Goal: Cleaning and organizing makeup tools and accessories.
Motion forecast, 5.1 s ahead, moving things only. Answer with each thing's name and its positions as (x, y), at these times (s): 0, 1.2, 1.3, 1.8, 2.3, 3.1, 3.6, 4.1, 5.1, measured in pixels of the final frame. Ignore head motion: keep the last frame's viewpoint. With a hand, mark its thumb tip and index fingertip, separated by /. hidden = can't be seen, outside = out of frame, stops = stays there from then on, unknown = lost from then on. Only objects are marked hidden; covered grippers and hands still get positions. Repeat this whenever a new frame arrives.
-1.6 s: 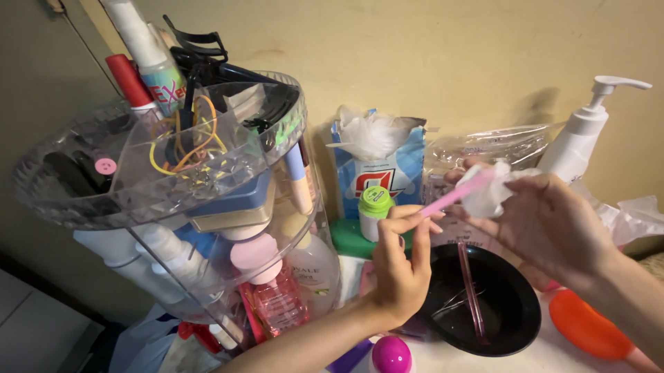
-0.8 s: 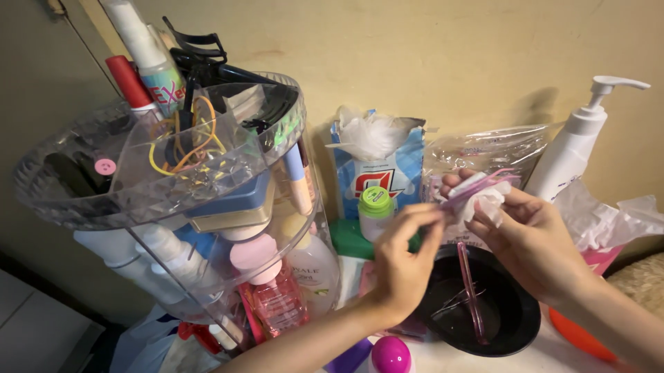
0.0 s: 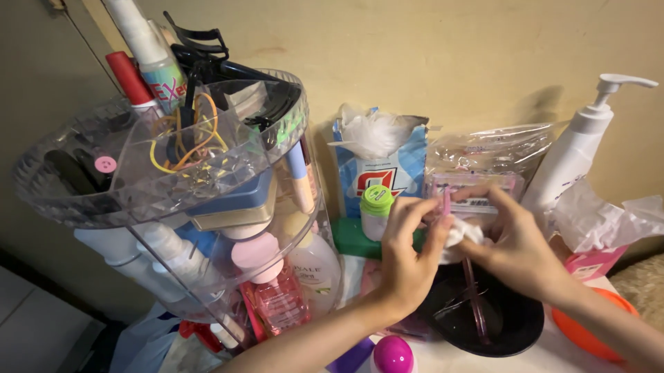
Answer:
pink tweezers: (447, 203) (444, 214) (446, 218) (445, 220) (440, 223) (436, 232) (438, 218) (444, 211) (440, 218)
crumpled white tissue: (463, 237) (451, 259) (455, 249) (455, 251) (446, 263) (448, 268) (450, 261) (455, 248) (452, 261)
left hand: (441, 217)/(434, 200) (446, 220)/(436, 218) (450, 224)/(440, 222) (450, 226)/(442, 226) (447, 220)/(438, 224) (443, 219)/(439, 223) (449, 223)/(436, 219) (443, 222)/(447, 221) (444, 220)/(448, 223)
right hand: (460, 239)/(460, 195) (448, 260)/(448, 221) (449, 253)/(450, 216) (448, 251)/(450, 209) (444, 259)/(442, 216) (441, 264)/(436, 224) (442, 264)/(437, 226) (445, 252)/(442, 219) (446, 261)/(441, 226)

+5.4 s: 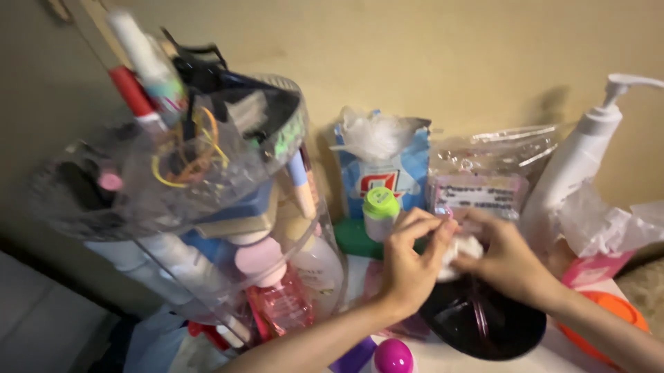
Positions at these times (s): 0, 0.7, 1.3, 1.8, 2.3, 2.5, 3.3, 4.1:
pink tweezers: (449, 218) (455, 209) (367, 247) (346, 242) (332, 239) (330, 221) (345, 233) (349, 188)
crumpled white tissue: (461, 255) (476, 250) (374, 286) (343, 278) (327, 273) (323, 256) (335, 270) (338, 219)
clear rotating makeup organizer: (203, 216) (203, 216) (203, 216) (203, 216) (203, 253) (197, 250) (206, 248) (207, 244)
left hand: (450, 224)/(451, 226) (456, 216)/(449, 205) (182, 351)/(162, 305) (46, 289)/(68, 253) (95, 282)/(136, 251) (80, 290)/(123, 257) (57, 298)/(95, 260) (51, 307)/(82, 268)
right hand: (450, 254)/(445, 222) (459, 254)/(437, 228) (363, 261)/(339, 254) (336, 262)/(316, 234) (326, 256)/(314, 259) (321, 237)/(314, 235) (339, 251)/(328, 248) (341, 197)/(332, 203)

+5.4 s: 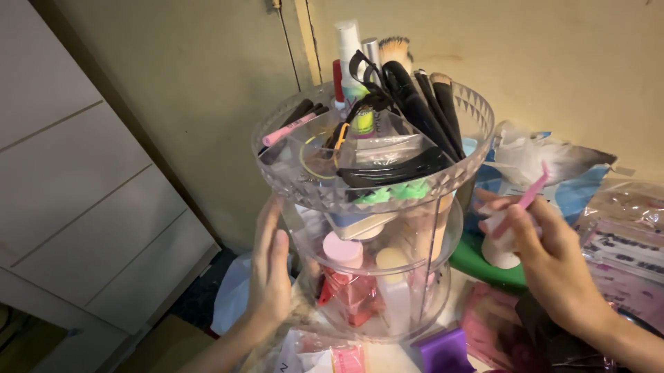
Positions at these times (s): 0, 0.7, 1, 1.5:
pink tweezers: (526, 200) (544, 213) (428, 268) (389, 258)
crumpled white tissue: (503, 225) (582, 252) hidden hidden
left hand: (278, 232)/(278, 200) (312, 255)/(310, 235) (329, 263)/(303, 247) (359, 286)/(368, 261)
right hand: (511, 211)/(492, 210) (536, 224)/(551, 215) (469, 262)/(468, 243) (446, 273)/(416, 242)

